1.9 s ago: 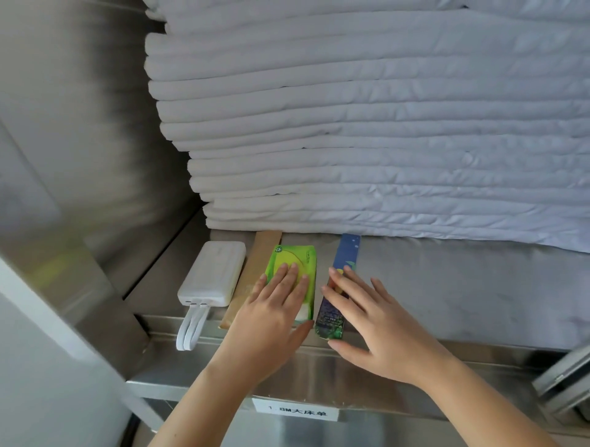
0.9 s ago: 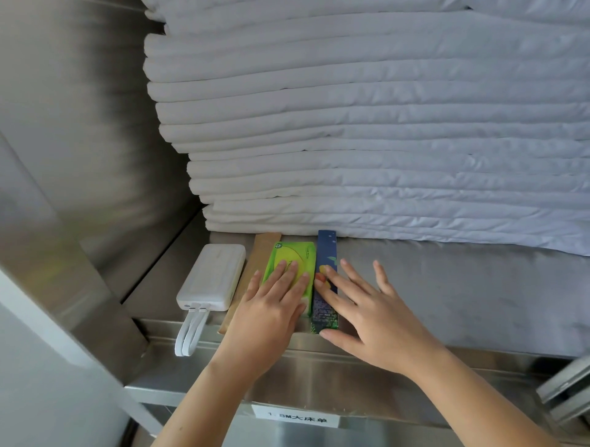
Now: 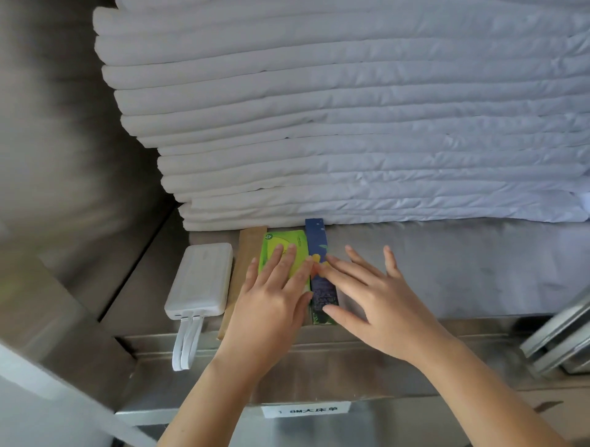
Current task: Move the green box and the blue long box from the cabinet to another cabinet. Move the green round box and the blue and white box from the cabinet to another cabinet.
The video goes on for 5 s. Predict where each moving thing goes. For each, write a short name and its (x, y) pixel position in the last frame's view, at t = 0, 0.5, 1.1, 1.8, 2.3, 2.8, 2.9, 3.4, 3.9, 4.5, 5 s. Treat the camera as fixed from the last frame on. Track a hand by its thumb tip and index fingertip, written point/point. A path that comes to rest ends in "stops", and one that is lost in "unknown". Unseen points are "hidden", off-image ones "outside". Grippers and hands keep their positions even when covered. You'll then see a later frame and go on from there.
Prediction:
left hand: (302, 294)/(304, 261) (354, 317)/(361, 284) outside unknown
right hand: (323, 302)/(316, 263) (394, 332)/(395, 293) outside unknown

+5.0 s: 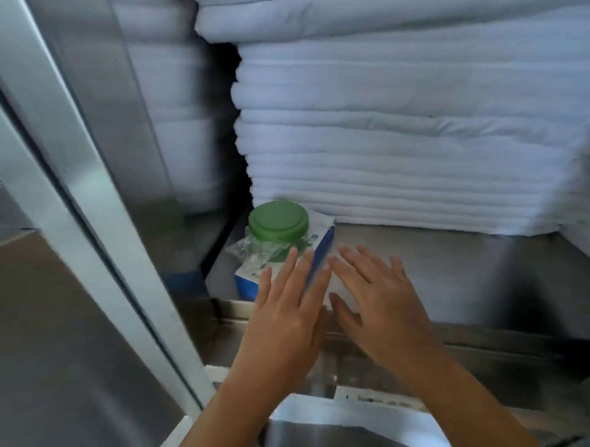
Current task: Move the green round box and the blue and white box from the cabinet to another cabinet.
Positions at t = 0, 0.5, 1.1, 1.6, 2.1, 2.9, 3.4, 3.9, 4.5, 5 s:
round green container: (278, 230) (278, 230) (283, 238) (288, 259) (288, 281) (280, 317) (255, 363) (223, 374) (203, 414) (218, 402)
left hand: (320, 303)/(319, 267) (295, 252)/(285, 226) (300, 269)/(279, 228) (290, 298)/(286, 245) (292, 311)/(288, 261) (284, 347)/(277, 297) (259, 412)/(245, 357) (239, 406)/(219, 358) (225, 442)/(193, 393) (243, 419)/(209, 381)
right hand: (333, 302)/(333, 261) (308, 263)/(303, 222) (302, 272)/(294, 223) (312, 298)/(302, 242) (322, 316)/(308, 252) (318, 326)/(293, 267) (305, 345)/(272, 292) (296, 332)/(264, 280) (292, 328)/(268, 287) (290, 327)/(266, 294)

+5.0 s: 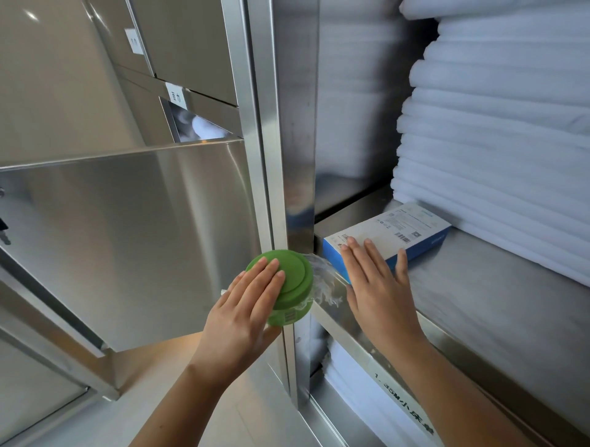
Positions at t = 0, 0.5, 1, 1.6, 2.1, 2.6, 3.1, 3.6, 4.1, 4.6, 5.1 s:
round green container: (279, 286) (281, 282) (287, 277) (238, 311) (35, 430) outside hidden hidden hidden hidden hidden
blue and white box: (387, 240) (386, 241) (384, 244) (344, 260) (189, 329) outside hidden hidden hidden hidden hidden
left hand: (287, 306)/(280, 268) (285, 305)/(280, 265) (282, 312)/(288, 264) (241, 347)/(236, 295) outside/(14, 417) outside unknown
right hand: (360, 289)/(352, 250) (359, 294)/(338, 250) (360, 293)/(338, 248) (314, 310)/(287, 269) (172, 388)/(119, 353) outside unknown

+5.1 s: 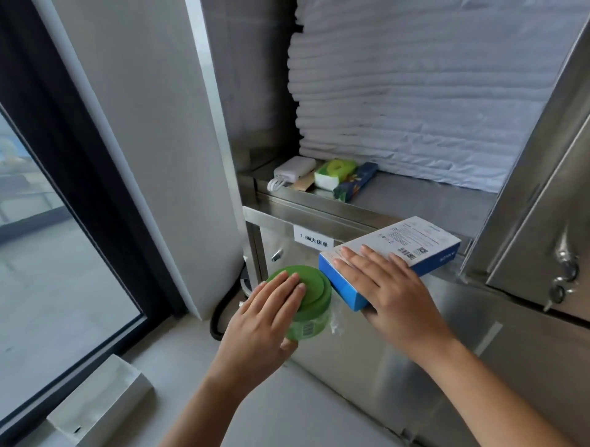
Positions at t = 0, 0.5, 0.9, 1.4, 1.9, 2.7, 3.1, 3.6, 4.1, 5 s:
round green container: (297, 301) (313, 240) (319, 221) (320, 210) (328, 200) (375, 179) (378, 174) (384, 163) (392, 159) (392, 159)
blue and white box: (391, 257) (378, 209) (377, 197) (371, 187) (375, 181) (375, 186) stops
left hand: (288, 345)/(296, 288) (305, 269)/(310, 226) (309, 248)/(320, 208) (307, 235)/(318, 198) (320, 223)/(328, 188) (353, 205)/(371, 170) (363, 195)/(373, 165) (378, 167)/(388, 143) (382, 162)/(393, 141) (383, 207)/(396, 190)
right hand: (368, 306)/(342, 260) (372, 245)/(349, 212) (359, 233)/(348, 201) (371, 211)/(356, 191) (376, 203)/(360, 185) (377, 191)/(389, 152) (380, 185)/(389, 153) (388, 170)/(396, 146) (397, 166)/(403, 143) (401, 217)/(418, 189)

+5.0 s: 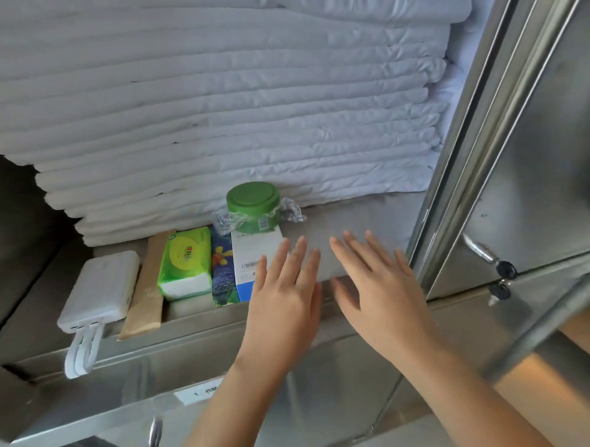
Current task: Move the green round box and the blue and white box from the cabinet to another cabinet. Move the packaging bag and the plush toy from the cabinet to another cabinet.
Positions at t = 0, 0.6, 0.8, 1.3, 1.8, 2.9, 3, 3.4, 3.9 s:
left hand: (308, 288)/(308, 256) outside outside unknown
right hand: (337, 289)/(338, 246) outside outside unknown

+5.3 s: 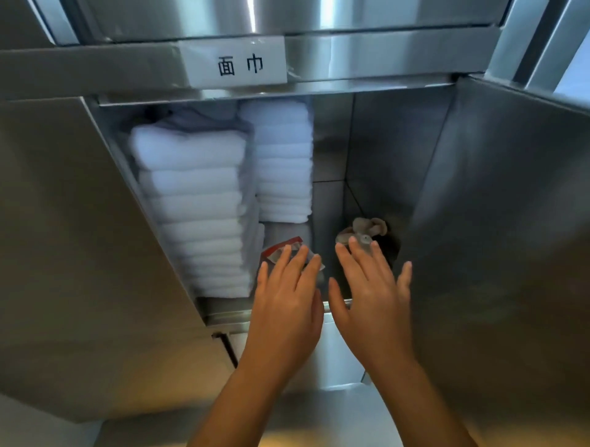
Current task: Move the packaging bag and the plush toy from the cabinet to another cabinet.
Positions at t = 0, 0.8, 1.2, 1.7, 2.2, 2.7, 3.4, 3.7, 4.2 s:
red and white packaging bag: (290, 258) (290, 258) (290, 258) (290, 258) (296, 257) (294, 269) (293, 285) (292, 287) (289, 293)
beige plush bunny: (362, 235) (362, 235) (362, 235) (360, 237) (362, 237) (348, 260) (343, 279) stops
left hand: (315, 298)/(314, 263) (322, 283)/(320, 267) (314, 271)/(314, 253) (317, 265)/(312, 251) (316, 267)/(307, 259) (313, 281)/(305, 269) (308, 319)/(303, 284) (294, 316)/(299, 286) (286, 327)/(293, 292)
right hand: (333, 284)/(343, 248) (325, 278)/(334, 261) (325, 266)/(332, 248) (333, 249)/(339, 233) (341, 245)/(347, 237) (333, 272)/(334, 265) (319, 288)/(325, 274) (313, 288)/(321, 272) (322, 299)/(327, 282)

